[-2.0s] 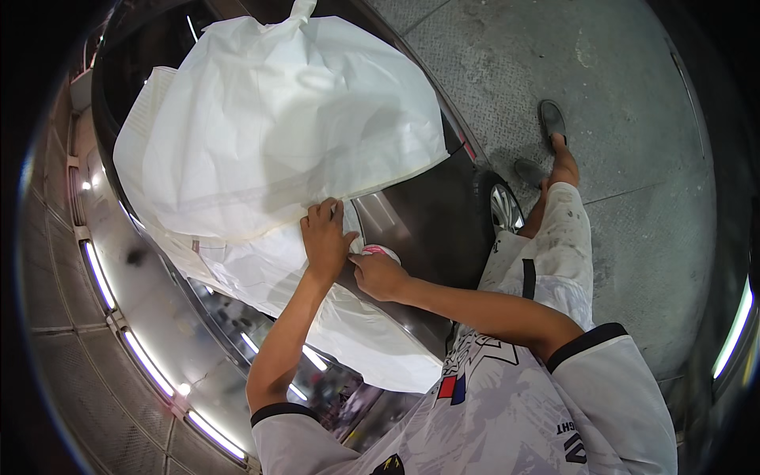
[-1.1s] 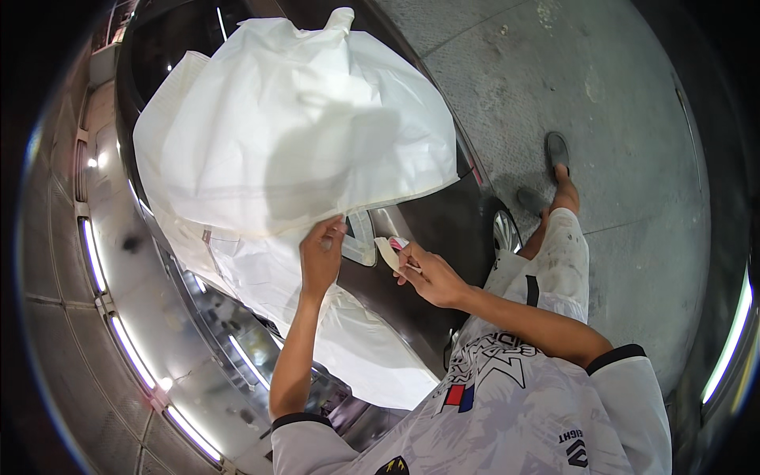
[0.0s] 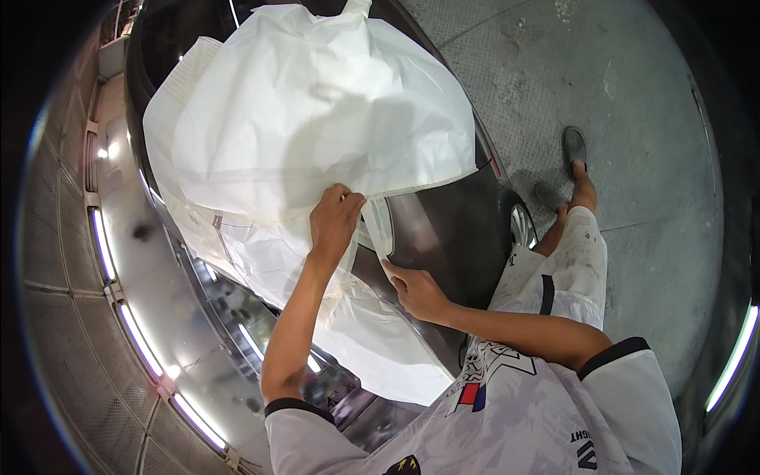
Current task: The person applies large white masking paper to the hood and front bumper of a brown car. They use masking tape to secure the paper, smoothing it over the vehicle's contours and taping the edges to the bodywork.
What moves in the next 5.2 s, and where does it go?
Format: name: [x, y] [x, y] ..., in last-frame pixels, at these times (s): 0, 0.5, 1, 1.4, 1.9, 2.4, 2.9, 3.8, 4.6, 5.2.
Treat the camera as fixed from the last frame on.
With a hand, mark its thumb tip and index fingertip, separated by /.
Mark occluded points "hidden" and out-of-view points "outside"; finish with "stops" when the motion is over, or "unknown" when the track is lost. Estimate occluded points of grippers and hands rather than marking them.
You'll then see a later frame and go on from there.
masking tape roll: [391, 271] [387, 270] [383, 272] [387, 276] [391, 281] [425, 259] [407, 277] [391, 260] [401, 251] [538, 186]
left hand: [362, 200]/[359, 200] [358, 205]/[357, 204] [358, 209]/[364, 206] [368, 220]/[367, 209] [376, 233]/[367, 207] [343, 223]/[344, 215] [379, 242]/[376, 247] [367, 230]/[365, 222] [368, 223]/[350, 196] [352, 211]/[347, 200]
right hand: [395, 279]/[384, 260] [390, 279]/[379, 258] [386, 281]/[375, 261] [387, 280]/[377, 259] [375, 321]/[363, 309] [426, 291]/[420, 288] [411, 291]/[398, 272] [390, 270]/[380, 242] [380, 264]/[367, 233] [522, 206]/[508, 186]

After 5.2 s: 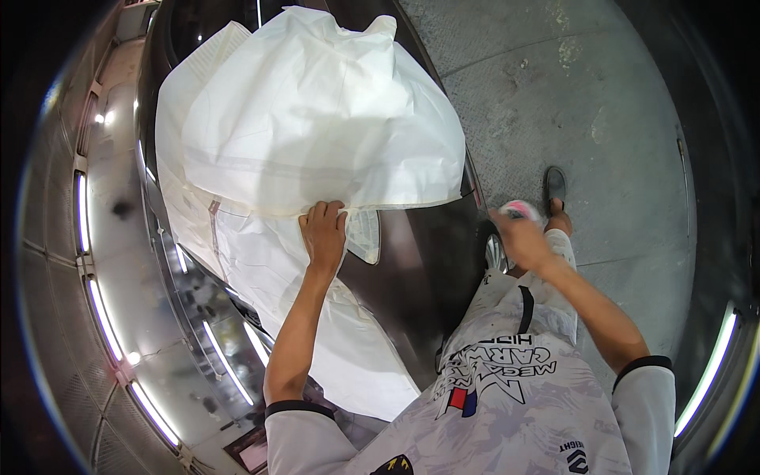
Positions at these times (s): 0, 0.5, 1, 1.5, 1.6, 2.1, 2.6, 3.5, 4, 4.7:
masking tape roll: [520, 215] hidden hidden hidden hidden hidden hidden [658, 287] [628, 373] [579, 467]
left hand: [346, 216]/[343, 205] [379, 246]/[366, 214] [405, 243]/[378, 207] [422, 240]/[378, 229] [421, 228]/[374, 227] [416, 222]/[374, 241] [564, 255]/[539, 249] [649, 287]/[642, 278] [615, 386]/[608, 380] [578, 466]/[580, 456]
right hand: [504, 231]/[493, 212] [583, 228]/[580, 213] [611, 176]/[606, 163] [584, 133]/[574, 125] [581, 124]/[568, 116] [633, 148]/[628, 143] [658, 191]/[661, 187] [658, 295]/[661, 287] [625, 380]/[634, 366] outside/[577, 471]

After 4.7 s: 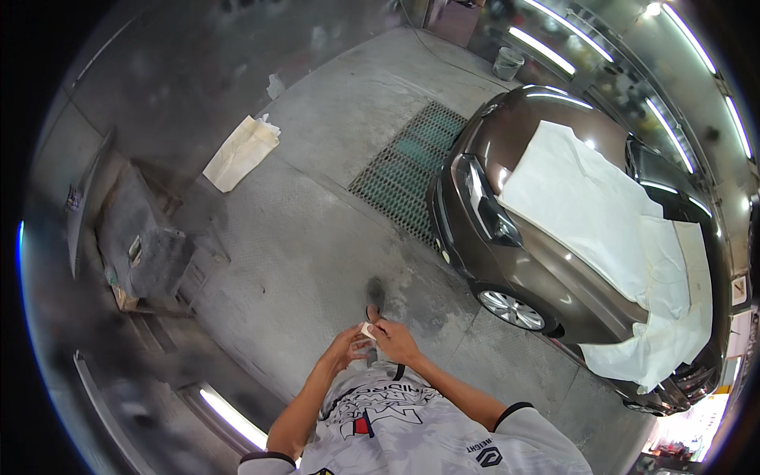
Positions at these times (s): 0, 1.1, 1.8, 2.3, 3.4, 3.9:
masking tape roll: [369, 331] [314, 164] [270, 162] [256, 153] [248, 160] [244, 151]
left hand: [360, 324]/[368, 327] [228, 190]/[231, 193] [226, 201]/[226, 205] [233, 199]/[229, 192] [230, 165]/[232, 167] [237, 155]/[238, 155]
right hand: [370, 328]/[375, 333] [294, 176]/[298, 177] [260, 175]/[261, 170] [251, 169]/[251, 169] [240, 162]/[244, 166] [244, 149]/[243, 153]

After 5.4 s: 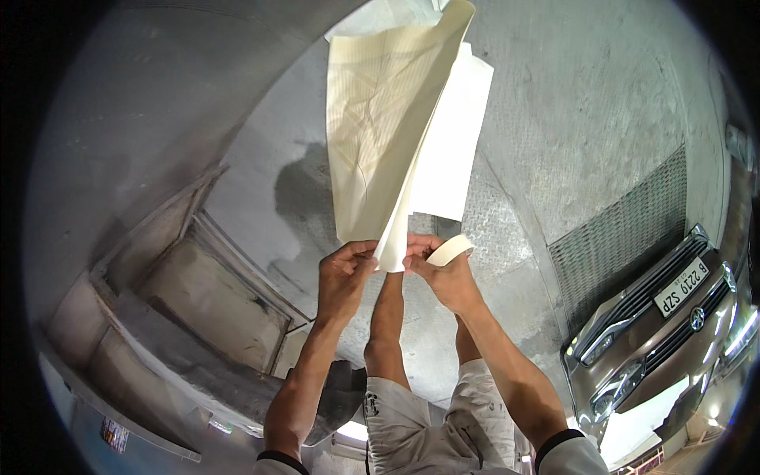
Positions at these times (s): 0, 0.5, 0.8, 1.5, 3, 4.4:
masking tape roll: [450, 251] [459, 274] [472, 319] hidden [633, 472] outside
large white masking paper sheet: [386, 137] [200, 155] hidden hidden hidden outside
cream paper sheet with brown stripe: hidden [381, 114] [421, 131] outside stops
left hand: [376, 259]/[378, 243] [114, 394]/[80, 377] unknown
right hand: [406, 260]/[404, 242] [433, 276]/[439, 265] [385, 360]/[404, 290] unknown

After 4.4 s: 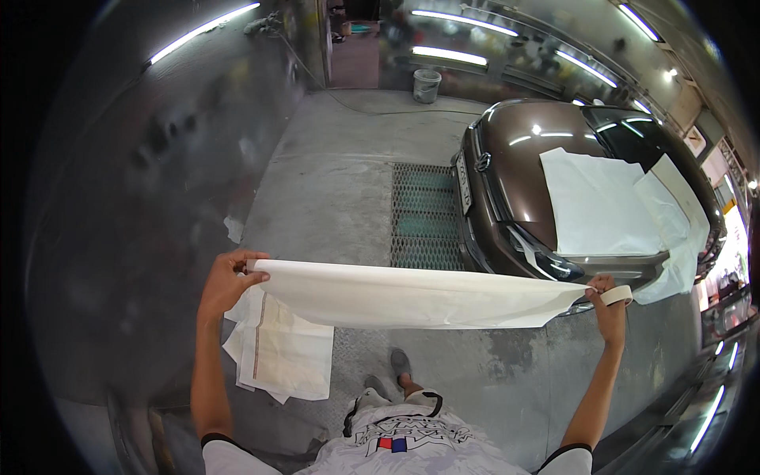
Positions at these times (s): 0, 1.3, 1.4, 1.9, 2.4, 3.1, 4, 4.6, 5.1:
masking tape roll: [615, 296] [652, 290] [660, 299] [682, 322] [681, 294] [682, 309] [663, 345] [673, 348] [612, 367]
large white masking paper sheet: [422, 297] [458, 192] [473, 213] [459, 312] [442, 319] [477, 234] [476, 248] [440, 283] [406, 200]
left hand: [265, 279]/[265, 258] [268, 220]/[262, 199] [295, 238]/[284, 213] [230, 198]/[235, 182] [190, 180]/[191, 186] [261, 218]/[246, 173] [238, 175]/[238, 162] [196, 200]/[194, 183] [221, 209]/[237, 181]
right hand: [589, 290]/[592, 291] [628, 275]/[632, 271] [635, 278]/[638, 276] [654, 324]/[656, 308] [676, 300]/[667, 285] [669, 282]/[676, 276] [635, 329]/[647, 312] [656, 353]/[655, 346] [599, 321]/[593, 306]

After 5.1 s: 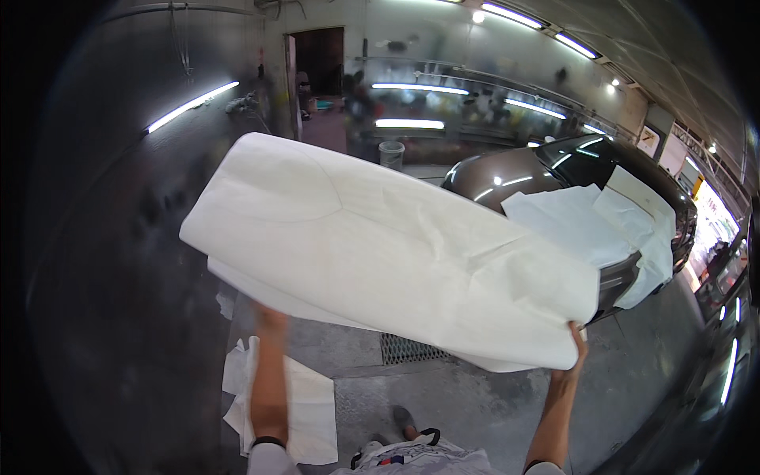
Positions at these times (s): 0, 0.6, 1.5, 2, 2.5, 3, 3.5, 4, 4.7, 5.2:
masking tape roll: [598, 357] [554, 385] [461, 338] [552, 337] [609, 324] [622, 335] [630, 343] [637, 349] [593, 286] [512, 289]
large white masking paper sheet: [398, 255] [392, 373] [388, 380] [437, 355] [426, 330] [449, 311] [477, 283] [506, 297] [482, 278] [455, 230]
left hand: [245, 271]/[257, 249] [405, 358]/[407, 346] [391, 354]/[383, 338] [337, 329]/[331, 304] [277, 292]/[277, 272] [272, 237]/[270, 218] [311, 202]/[310, 186] [351, 193]/[350, 189] [418, 214]/[418, 210] [458, 147]/[459, 133]
right hand: [572, 321]/[566, 312] [537, 375]/[538, 371] [432, 363]/[429, 335] [512, 351]/[515, 344] [574, 323]/[578, 318] [565, 350]/[571, 319] [568, 338]/[571, 317] [617, 352]/[623, 341] [567, 309]/[569, 274] [485, 313]/[481, 269]

